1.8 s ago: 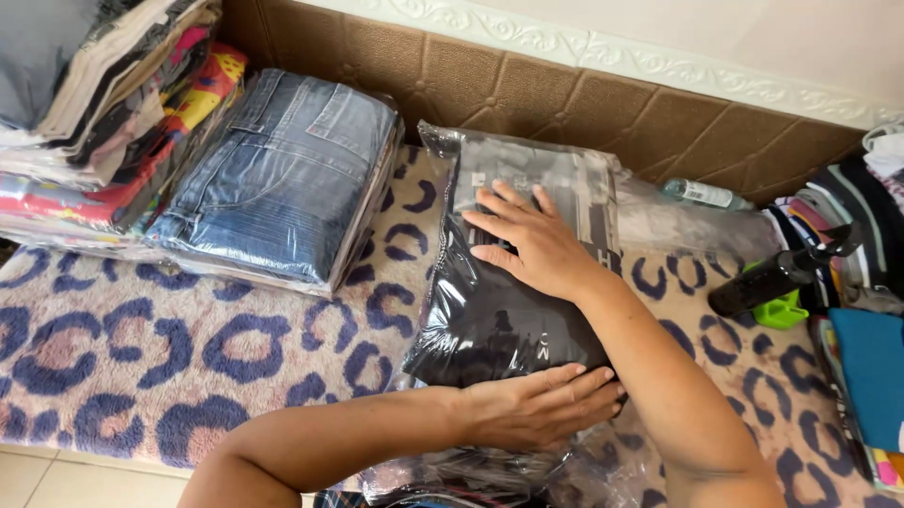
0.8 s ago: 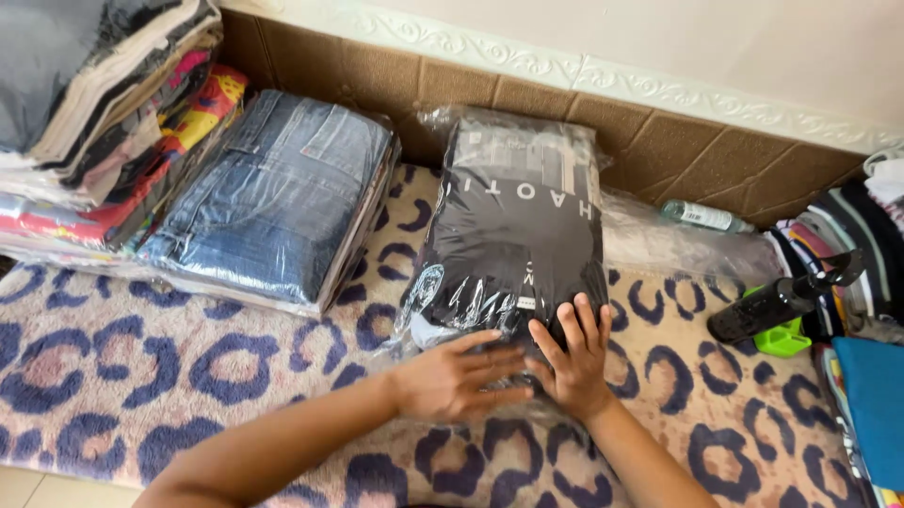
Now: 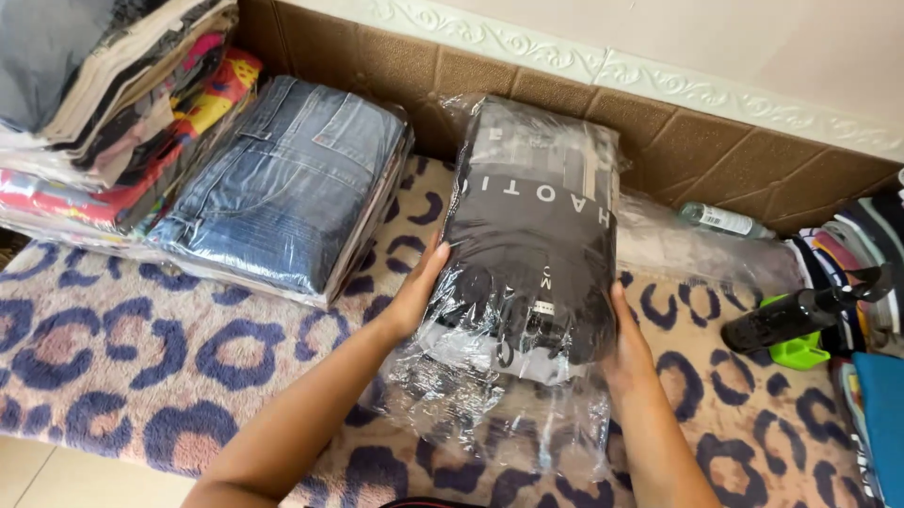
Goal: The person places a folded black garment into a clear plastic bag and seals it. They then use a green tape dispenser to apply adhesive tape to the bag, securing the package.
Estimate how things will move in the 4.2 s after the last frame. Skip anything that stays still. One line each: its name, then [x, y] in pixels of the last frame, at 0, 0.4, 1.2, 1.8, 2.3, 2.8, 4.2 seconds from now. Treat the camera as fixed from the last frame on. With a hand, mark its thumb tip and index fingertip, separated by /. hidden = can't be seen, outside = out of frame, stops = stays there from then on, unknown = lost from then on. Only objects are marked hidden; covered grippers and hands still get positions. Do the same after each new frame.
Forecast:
black garment in clear plastic bag: [528, 243] [529, 234] [526, 246] [530, 224] [530, 226] [525, 231] [531, 236]
left hand: [450, 245]/[440, 230] [411, 359]/[417, 343] [466, 404]/[509, 389] [454, 380]/[477, 357] [437, 371]/[476, 375] [543, 402]/[592, 328] [522, 364]/[526, 342]
right hand: [619, 281]/[596, 273] [584, 406]/[585, 375] [545, 426]/[523, 411] [511, 392]/[498, 374] [492, 444]/[489, 384] [488, 431]/[482, 412] [513, 407]/[508, 407]

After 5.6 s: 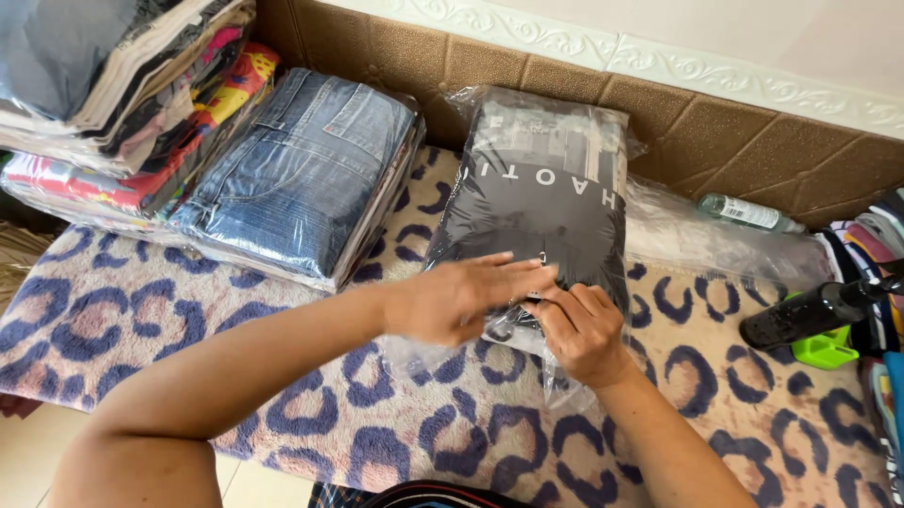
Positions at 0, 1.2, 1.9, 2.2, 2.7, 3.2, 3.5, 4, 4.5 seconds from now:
black spray bottle: [805, 313] [805, 313] [805, 313] [805, 313] [809, 298] [772, 264] stops
green tape dispenser: [823, 347] [823, 347] [823, 347] [823, 347] [816, 329] [808, 311] [811, 323] [754, 346] [672, 331]
left hand: [484, 310]/[553, 268] [513, 325]/[534, 262] [517, 294]/[528, 299] [509, 292]/[544, 314] [519, 290]/[559, 312] [519, 293]/[556, 314] [517, 290]/[551, 313] [512, 292]/[560, 311] [509, 294]/[560, 312]
right hand: [536, 295]/[546, 311] [523, 294]/[549, 300] [540, 294]/[547, 279] [567, 280]/[576, 267] [776, 292]/[851, 292] [781, 300]/[882, 282] [788, 339]/[843, 340] [745, 365]/[780, 364] [702, 354]/[719, 338]

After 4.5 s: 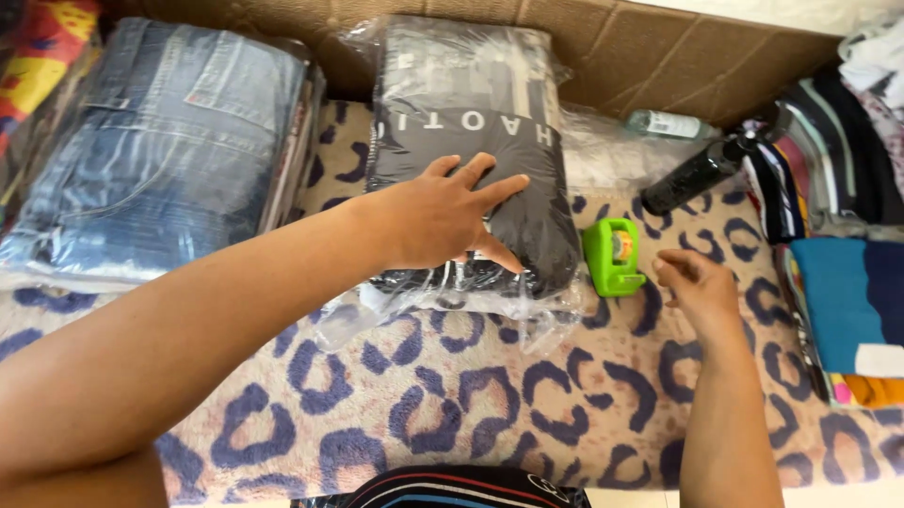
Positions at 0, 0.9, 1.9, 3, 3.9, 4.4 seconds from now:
black garment in clear plastic bag: [470, 162] [484, 157] [497, 157] [481, 158] [466, 154] [460, 155]
left hand: [459, 257]/[516, 265] [460, 232]/[531, 260] [433, 211]/[534, 262] [481, 258]/[541, 264] [472, 252]/[539, 252] [451, 251]/[561, 156]
right hand: [648, 271]/[661, 252] [629, 270]/[633, 270] [636, 299]/[644, 308] [495, 327]/[497, 315] [491, 261]/[498, 255] [495, 235]/[518, 194]

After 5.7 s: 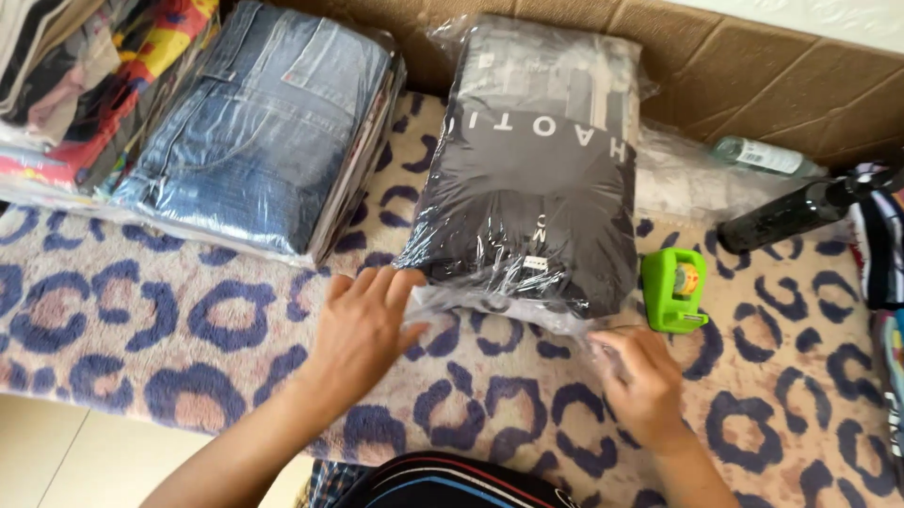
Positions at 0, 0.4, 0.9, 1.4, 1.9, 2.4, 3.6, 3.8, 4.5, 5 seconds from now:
left hand: [439, 324]/[418, 288] [436, 320]/[447, 297] [426, 340]/[425, 312] [416, 324]/[412, 310] [451, 323]/[445, 295] [596, 334]/[606, 321] [600, 321]/[590, 328] [608, 322]/[595, 326] [617, 291]/[610, 300] [615, 300]/[609, 301]
right hand: [590, 345]/[596, 332] [565, 349]/[561, 319] [579, 363]/[556, 337] [578, 364]/[578, 353] [623, 361]/[600, 331] [620, 346]/[653, 330] [625, 363]/[633, 370] [607, 363]/[647, 321] [556, 347]/[571, 372] [544, 333]/[560, 355]

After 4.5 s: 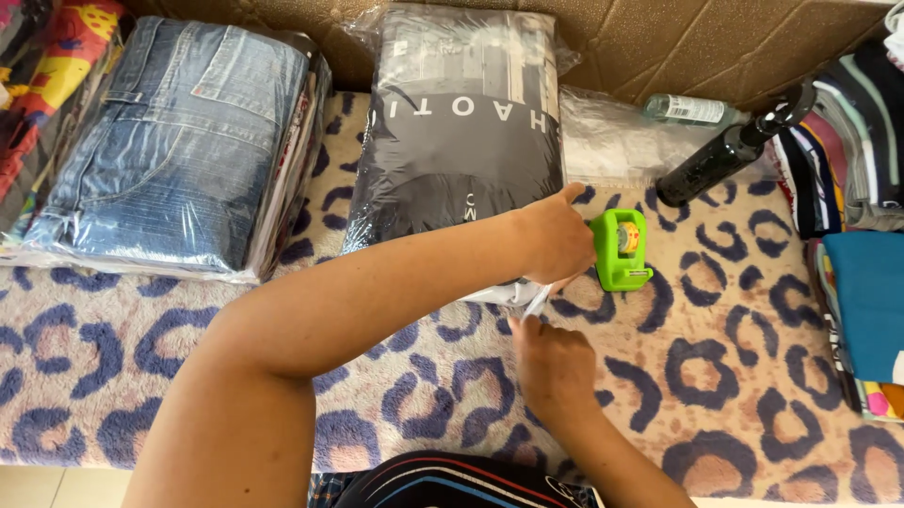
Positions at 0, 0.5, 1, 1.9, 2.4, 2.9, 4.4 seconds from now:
left hand: [562, 256]/[558, 266] [560, 265]/[556, 267] [582, 265]/[580, 268] [454, 308]/[497, 298] [447, 309]/[489, 302] [453, 304]/[483, 288] [465, 311]/[500, 297]
right hand: [515, 321]/[533, 342] [501, 308]/[520, 327] [503, 306]/[509, 320] [561, 315]/[557, 306] [653, 260]/[649, 260] [654, 262]/[650, 267] [523, 339]/[519, 332]

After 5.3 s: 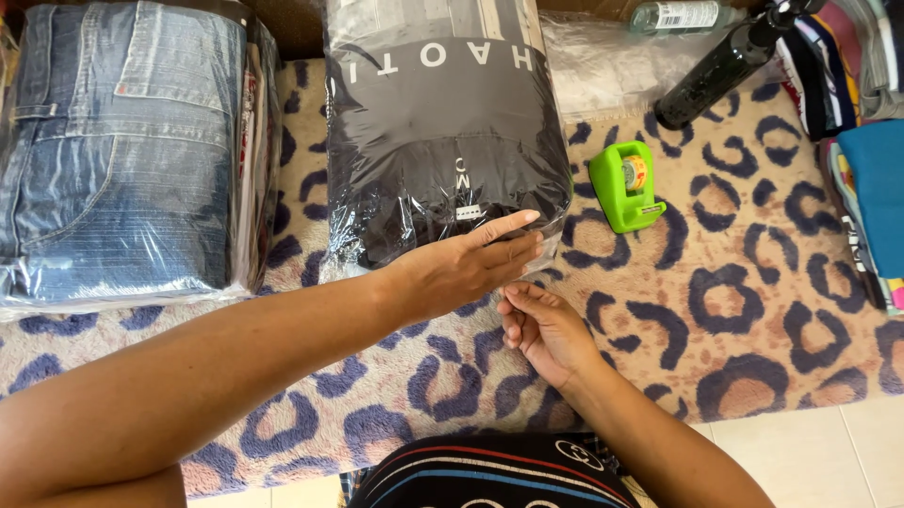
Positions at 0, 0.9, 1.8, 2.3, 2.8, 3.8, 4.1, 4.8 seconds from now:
black garment in clear plastic bag: [445, 113] [444, 113] [443, 112] [430, 109] [408, 120] [396, 119] [397, 120] [420, 106]
left hand: [474, 286]/[517, 267] [459, 291]/[502, 263] [449, 301]/[463, 269] [414, 302]/[412, 272] [368, 330]/[372, 309] [364, 336]/[338, 302] [351, 330]/[341, 322] [335, 294]/[324, 294]
right hand: [514, 292]/[503, 293] [501, 285]/[495, 293] [507, 298]/[493, 287] [480, 295]/[466, 284] [402, 320]/[410, 332] [378, 302]/[361, 296] [376, 314]/[341, 317] [328, 265]/[340, 256]

